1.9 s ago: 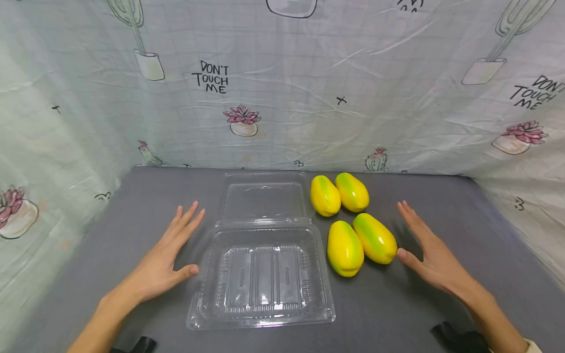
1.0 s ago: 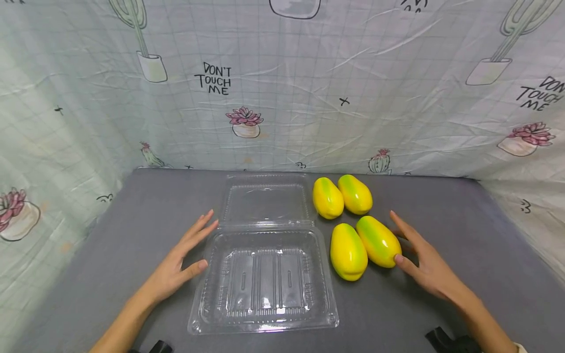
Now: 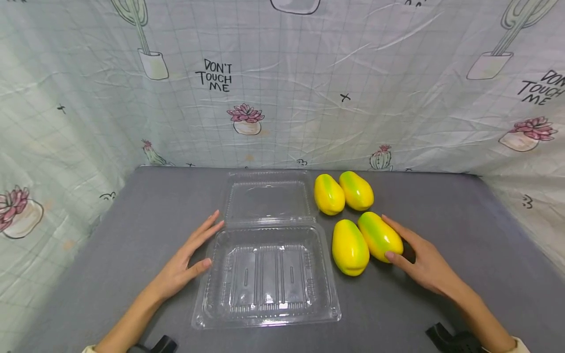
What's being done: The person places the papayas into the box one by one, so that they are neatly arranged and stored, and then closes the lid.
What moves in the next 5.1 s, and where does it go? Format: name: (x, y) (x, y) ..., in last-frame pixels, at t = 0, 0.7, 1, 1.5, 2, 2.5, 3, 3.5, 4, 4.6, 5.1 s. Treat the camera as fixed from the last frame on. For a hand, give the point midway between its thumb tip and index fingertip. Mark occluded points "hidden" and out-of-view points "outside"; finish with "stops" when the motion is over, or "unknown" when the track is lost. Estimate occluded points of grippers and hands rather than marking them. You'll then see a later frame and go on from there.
yellow-green papaya: (380, 237) (383, 237) (387, 234) (394, 223) (378, 217) (352, 213) (318, 223) (285, 230) (269, 232) (256, 233) (246, 237)
right hand: (384, 236) (387, 233) (392, 229) (398, 222) (385, 220) (360, 219) (325, 230) (291, 238) (276, 237) (261, 239) (251, 243)

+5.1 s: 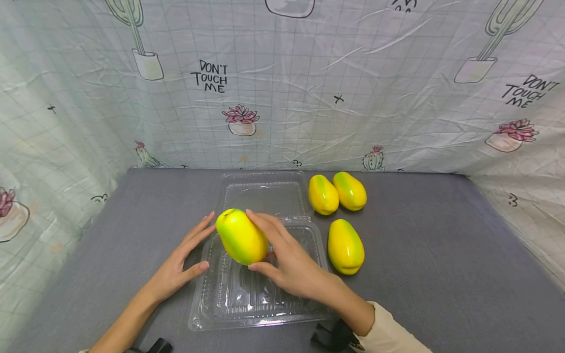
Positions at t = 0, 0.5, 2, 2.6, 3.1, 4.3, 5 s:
yellow-green papaya: (242, 236) (241, 239) (238, 253) stops
right hand: (247, 243) (246, 245) (241, 256) (241, 252) (242, 252) (245, 247) (265, 240)

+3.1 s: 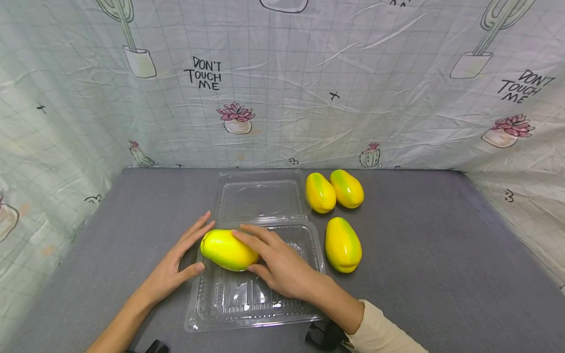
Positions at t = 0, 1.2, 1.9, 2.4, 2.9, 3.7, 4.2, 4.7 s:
right hand: (238, 252) (241, 247) (261, 239) (302, 225) (326, 227) (341, 232) stops

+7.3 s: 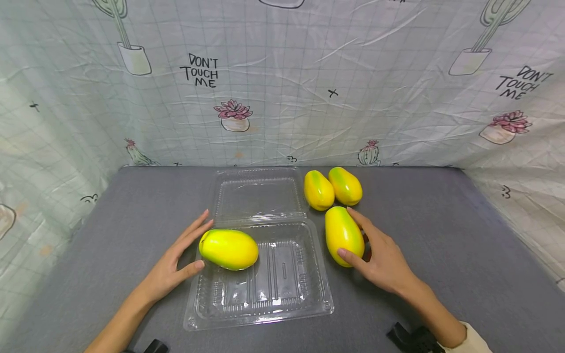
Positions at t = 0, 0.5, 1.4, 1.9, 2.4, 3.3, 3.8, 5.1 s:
yellow-green papaya: (344, 236) (346, 227) (326, 207) (305, 208) (287, 222) (280, 237) (281, 240) (281, 243)
right hand: (342, 231) (345, 223) (327, 210) (305, 213) (287, 228) (277, 243) (277, 245) (277, 249)

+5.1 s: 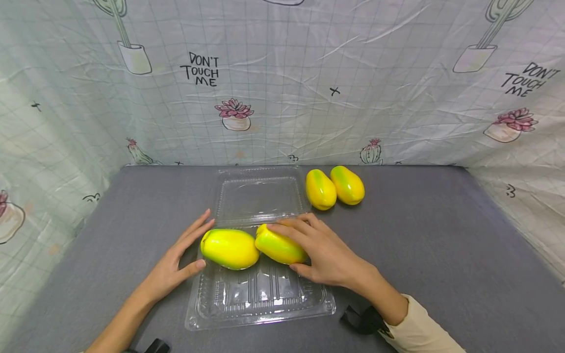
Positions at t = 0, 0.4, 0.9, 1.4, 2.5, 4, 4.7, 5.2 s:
right hand: (278, 249) (278, 249) (278, 248) (278, 248) (278, 248) (322, 194) (344, 178) (352, 176)

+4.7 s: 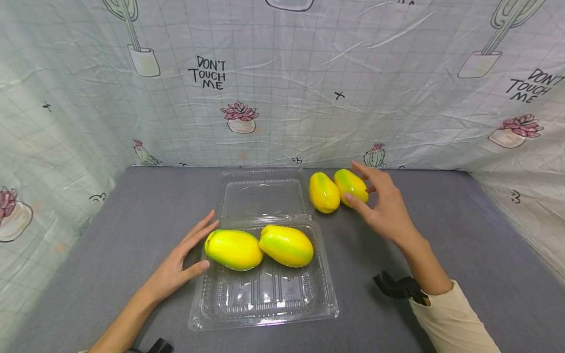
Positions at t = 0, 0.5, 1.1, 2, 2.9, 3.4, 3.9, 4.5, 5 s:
yellow-green papaya: (350, 188) (350, 188) (350, 188) (351, 189) (355, 190) (359, 186) (359, 181) (350, 177) (334, 178)
right hand: (348, 181) (356, 179) (356, 185) (355, 189) (359, 189) (363, 186) (364, 181) (355, 180) (338, 184)

